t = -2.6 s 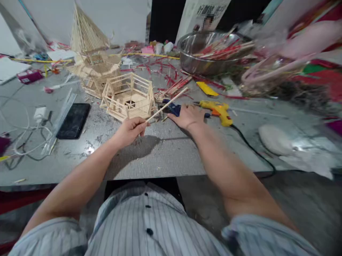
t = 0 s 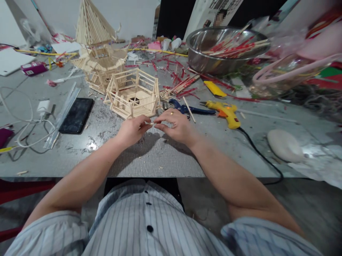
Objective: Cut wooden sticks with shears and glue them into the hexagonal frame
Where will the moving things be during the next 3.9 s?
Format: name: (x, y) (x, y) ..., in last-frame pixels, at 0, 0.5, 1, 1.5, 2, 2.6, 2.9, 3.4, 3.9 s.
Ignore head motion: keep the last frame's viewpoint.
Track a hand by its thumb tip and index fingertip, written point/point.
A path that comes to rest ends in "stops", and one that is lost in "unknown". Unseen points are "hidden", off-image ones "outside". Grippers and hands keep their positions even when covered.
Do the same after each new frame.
thin wooden stick: (152, 124) (153, 112) (144, 103) (140, 105) (141, 105) stops
left hand: (149, 126)/(149, 124) (139, 111)/(136, 102) (132, 109)/(129, 105) (133, 113)/(126, 110) (132, 109)/(129, 110) (132, 108)/(128, 111) (132, 109)/(130, 110) stops
right hand: (154, 125)/(153, 124) (165, 111)/(163, 111) (155, 97)/(155, 97) (152, 103)/(152, 102) (152, 102)/(152, 103) (152, 103)/(150, 102) (151, 104)/(149, 104) stops

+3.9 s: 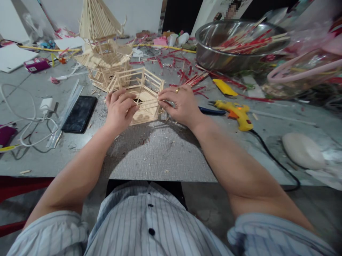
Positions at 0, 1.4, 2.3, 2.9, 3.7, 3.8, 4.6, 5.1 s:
thin wooden stick: (148, 102) (147, 108) (146, 107) (147, 107) (147, 107) (147, 104) (141, 100) (141, 100)
left hand: (138, 106)/(135, 110) (136, 108)/(134, 111) (136, 110)/(135, 110) (135, 108)/(132, 110) (138, 108)/(136, 109) (137, 105)/(136, 107) (131, 102)/(131, 102) (132, 102)/(131, 103)
right hand: (156, 103)/(155, 104) (155, 108)/(155, 107) (157, 106)/(155, 108) (157, 107)/(157, 109) (156, 108)/(158, 109) (155, 108)/(156, 109) (149, 111)/(149, 114) (149, 111)/(150, 114)

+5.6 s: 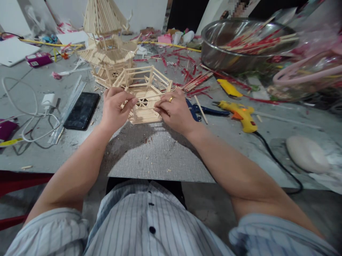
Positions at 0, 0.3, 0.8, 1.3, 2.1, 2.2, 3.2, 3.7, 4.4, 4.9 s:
blue shears: (195, 110) (195, 110) (195, 110) (195, 110) (212, 103) (216, 94) (235, 72) (219, 82) (204, 91) (192, 99)
thin wooden stick: (146, 97) (146, 97) (153, 99) (167, 114) (168, 126) (169, 126) (166, 123) (166, 132) (156, 118) (166, 122)
left hand: (136, 100)/(134, 100) (137, 100)/(135, 101) (140, 102)/(138, 104) (161, 121)/(161, 126) (171, 130)/(164, 135) (171, 131)/(165, 136) (173, 128)/(162, 133) (176, 133)/(168, 139) (165, 119)/(157, 117) (164, 125)/(164, 126)
right hand: (153, 108)/(152, 111) (153, 107)/(151, 111) (167, 105)/(164, 92) (187, 101)/(182, 96) (204, 101)/(209, 109) (212, 97)/(214, 105) (230, 105)/(219, 105) (215, 113)/(188, 106) (177, 116)/(179, 110) (173, 119)/(176, 117)

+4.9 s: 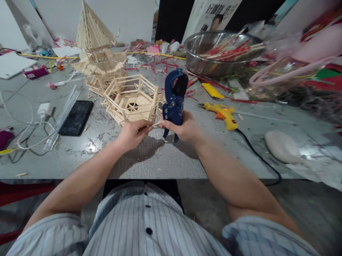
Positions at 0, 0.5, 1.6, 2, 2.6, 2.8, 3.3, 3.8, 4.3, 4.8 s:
blue shears: (174, 104) (173, 105) (164, 115) (164, 115) (163, 115) (163, 115) (163, 115) (163, 115) (162, 113) (164, 112)
thin wooden stick: (154, 125) (148, 116) (149, 118) (148, 118) (148, 117) (148, 116) (146, 118) (146, 118) (146, 119) (148, 116)
left hand: (152, 128)/(153, 129) (143, 119)/(146, 122) (145, 120)/(145, 127) (145, 122)/(143, 129) (147, 122)/(144, 130) (146, 121)/(143, 130) (146, 121)/(147, 126) (145, 120)/(147, 125) (145, 119)/(146, 124) (144, 120)/(144, 123)
right hand: (159, 122)/(162, 120) (171, 118)/(170, 96) (169, 124)/(159, 107) (168, 124)/(159, 107) (166, 123)/(160, 109) (165, 123)/(161, 110) (167, 124)/(163, 112) (166, 124)/(163, 115) (166, 124)/(163, 117) (168, 123)/(162, 108)

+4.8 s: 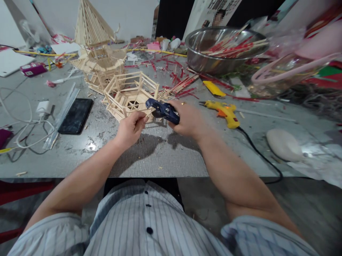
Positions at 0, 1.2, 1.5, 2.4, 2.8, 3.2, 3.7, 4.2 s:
right hand: (169, 121)/(162, 106) (167, 122)/(164, 111) (168, 122)/(164, 113) (169, 122)/(164, 106) (166, 121)/(162, 108) stops

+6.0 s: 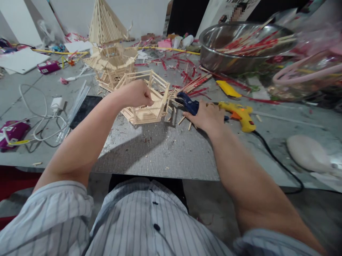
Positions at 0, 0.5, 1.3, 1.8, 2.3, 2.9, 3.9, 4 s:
blue shears: (190, 105) (188, 106) (187, 109) (199, 109) stops
left hand: (150, 92)/(147, 95) (153, 106)/(150, 106) (152, 106)/(150, 106) (152, 106)/(150, 107) (152, 107)/(150, 108) (151, 106)/(150, 108) (148, 99)/(148, 99) (145, 98)/(144, 98)
right hand: (182, 112)/(200, 102) (182, 111)/(198, 103) (181, 110)/(192, 102) (162, 106)/(160, 101) (160, 106)/(156, 105) (158, 105)/(156, 105) (161, 109)/(158, 101) (163, 109)/(160, 101)

